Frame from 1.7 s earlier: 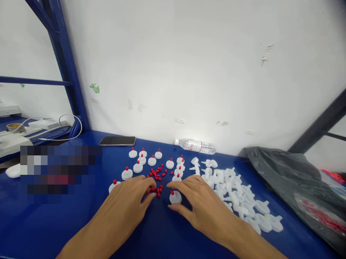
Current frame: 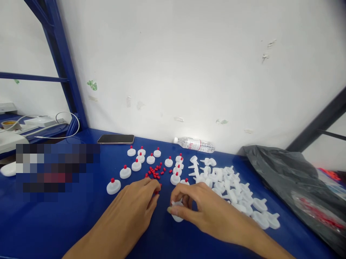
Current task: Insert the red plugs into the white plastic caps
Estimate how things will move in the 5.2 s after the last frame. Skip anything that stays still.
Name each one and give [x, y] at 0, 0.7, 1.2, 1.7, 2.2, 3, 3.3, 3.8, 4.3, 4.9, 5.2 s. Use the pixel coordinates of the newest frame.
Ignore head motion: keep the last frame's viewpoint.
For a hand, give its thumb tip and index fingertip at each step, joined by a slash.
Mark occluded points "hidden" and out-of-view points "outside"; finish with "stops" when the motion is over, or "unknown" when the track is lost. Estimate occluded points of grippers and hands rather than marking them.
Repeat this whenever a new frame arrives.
white plastic cap: [178, 212] [174, 206] [177, 191] [178, 199] [194, 165] [186, 175] stops
white plastic cap: hidden hidden hidden hidden hidden hidden [205, 176] [192, 173] [178, 189] [174, 200] [168, 201]
small red plug: hidden [168, 199] [166, 191] [176, 176] [185, 162] [188, 169] stops
small red plug: hidden hidden hidden hidden hidden hidden hidden hidden [167, 186] [168, 203] [177, 198]
left hand: [153, 193]/[160, 196] [166, 198]/[169, 202] [157, 195]/[163, 203] [149, 209]/[157, 217] [149, 189]/[155, 191] [150, 194]/[154, 198] [152, 198]/[154, 203] [160, 181]/[158, 184] [167, 186]/[167, 189] [174, 206]/[176, 172] [183, 222]/[184, 208]
right hand: [171, 210]/[174, 210] [165, 218]/[168, 197] [171, 202]/[174, 187] [172, 214]/[180, 206] [191, 166]/[189, 164] [189, 170]/[188, 170] [196, 177]/[201, 175] [189, 176]/[188, 169] [175, 200]/[173, 189] [175, 212]/[176, 204] [173, 212]/[172, 208]

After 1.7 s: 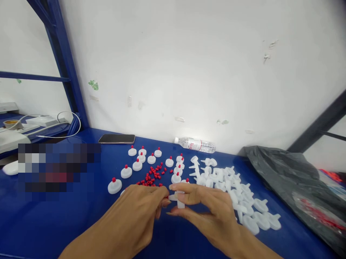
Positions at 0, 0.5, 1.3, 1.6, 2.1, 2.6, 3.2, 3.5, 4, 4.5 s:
white plastic cap: [180, 199] [195, 165] [187, 175] stops
white plastic cap: hidden hidden hidden [206, 177] [193, 173] [179, 189] [176, 199] [170, 201] [187, 199] [188, 209]
small red plug: [177, 176] [187, 162] [189, 169] stops
small red plug: hidden hidden hidden hidden hidden [168, 186] [169, 203] [178, 198] [190, 191] [191, 203]
left hand: [150, 209]/[158, 217] [150, 189]/[156, 191] [151, 193]/[155, 198] [153, 198]/[155, 202] [161, 181]/[159, 184] [169, 186]/[169, 189] [176, 206]/[177, 172] [185, 222]/[185, 208] [152, 199]/[152, 198] [135, 187]/[135, 191]
right hand: [174, 213]/[181, 205] [192, 166]/[190, 164] [190, 170]/[189, 170] [197, 177]/[202, 175] [190, 176]/[189, 169] [177, 199]/[175, 189] [177, 212]/[178, 203] [174, 212]/[173, 207] [187, 197]/[187, 198] [192, 174]/[197, 176]

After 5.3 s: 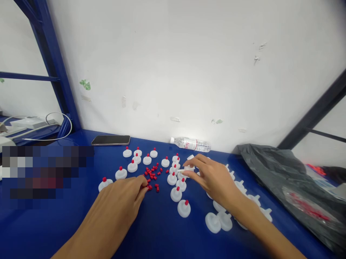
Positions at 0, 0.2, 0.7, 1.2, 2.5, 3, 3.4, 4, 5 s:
white plastic cap: [187, 172] [183, 174] [175, 184] [174, 185] [193, 193] [190, 198] stops
white plastic cap: hidden hidden hidden hidden hidden [191, 171] [193, 167] [175, 186] [172, 193]
small red plug: hidden hidden [165, 186] [167, 191] [193, 187] [193, 193] stops
left hand: [142, 186]/[144, 191] [154, 182]/[157, 182] [163, 187]/[169, 189] [169, 193]/[167, 180] unknown
right hand: [184, 171]/[186, 168] [180, 176]/[180, 170] [173, 192]/[172, 183] [174, 197]/[167, 182] [191, 193]/[195, 192] [193, 175]/[191, 168] [193, 170]/[193, 163] [176, 195]/[173, 182] [175, 199]/[169, 198]

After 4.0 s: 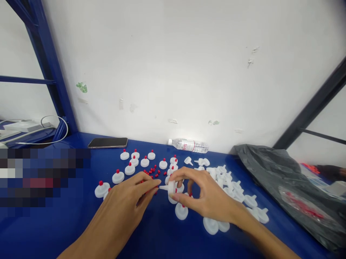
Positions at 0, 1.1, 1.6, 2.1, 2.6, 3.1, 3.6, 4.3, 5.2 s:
white plastic cap: [171, 189] [168, 195] [168, 194] [189, 184] stops
white plastic cap: hidden hidden hidden [189, 169] [189, 170] [181, 167] [169, 187] [165, 201] [188, 172]
small red plug: hidden [172, 207] [174, 200] [189, 177] [191, 181] stops
small red plug: hidden hidden hidden hidden hidden hidden [159, 188] hidden [188, 167]
left hand: [153, 185]/[162, 186] [178, 211]/[179, 182] [176, 202]/[174, 184] [129, 195]/[131, 197] [128, 195]/[130, 203] [147, 191]/[150, 196] [157, 189]/[161, 192] [174, 197]/[180, 191] [132, 189]/[134, 191]
right hand: [173, 197]/[170, 185] [172, 202]/[166, 201] [176, 197]/[172, 196] [188, 181]/[190, 184] [191, 169]/[188, 165] [181, 171]/[180, 164] [170, 194]/[166, 180] [167, 209]/[160, 193] [188, 167]/[188, 169]

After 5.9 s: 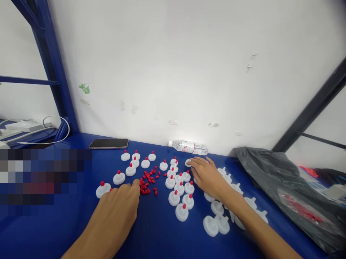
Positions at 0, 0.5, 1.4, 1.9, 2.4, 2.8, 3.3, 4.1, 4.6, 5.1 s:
white plastic cap: [188, 163] [189, 160] [172, 187] [168, 201] [172, 190] [189, 164] [185, 169] stops
white plastic cap: hidden hidden [200, 164] [200, 164] [200, 164] [201, 164] [202, 164] [199, 166] [173, 183] [172, 189]
small red plug: hidden hidden [165, 190] [168, 208] [181, 192] [193, 163] [187, 164] stops
small red plug: hidden hidden hidden hidden hidden hidden hidden hidden [156, 184] [168, 192]
left hand: [134, 192]/[134, 198] [140, 185]/[142, 186] [164, 191]/[168, 195] [179, 216]/[183, 203] [175, 198]/[174, 187] [149, 195]/[156, 193] [150, 196]/[155, 206] [149, 193]/[153, 203] [160, 184]/[159, 181] [171, 191]/[168, 190]
right hand: [194, 168]/[186, 165] [189, 162]/[186, 152] [169, 199]/[165, 179] [172, 205]/[163, 194] [177, 193]/[173, 192] [193, 163]/[190, 163] [198, 162]/[195, 158] [199, 166]/[195, 160] [173, 191]/[168, 176] [171, 199]/[166, 180]

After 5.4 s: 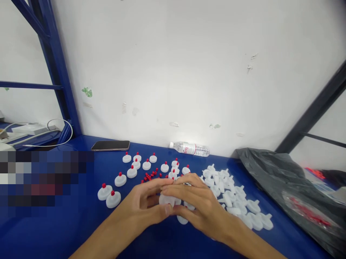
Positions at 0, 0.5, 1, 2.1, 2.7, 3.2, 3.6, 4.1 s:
white plastic cap: [167, 201] [166, 207] [168, 199] [134, 188] [133, 187] stops
white plastic cap: hidden hidden hidden [196, 167] [191, 168] [179, 193] [178, 195] [175, 199]
small red plug: [169, 200] [169, 212] hidden hidden hidden [133, 181] stops
small red plug: hidden hidden hidden hidden hidden [169, 194] [171, 199] [177, 209]
left hand: [176, 205]/[178, 182] [176, 223]/[183, 193] [165, 196]/[170, 195] [136, 185]/[141, 185] [140, 183]/[144, 187] [166, 192]/[173, 195] [172, 200]/[173, 201] [181, 214]/[176, 179]
right hand: [170, 209]/[163, 192] [173, 209]/[165, 201] [168, 212]/[173, 197] [201, 164]/[193, 160] [188, 168]/[186, 165] [172, 204]/[175, 189] [175, 200]/[175, 194] [180, 206]/[174, 204]

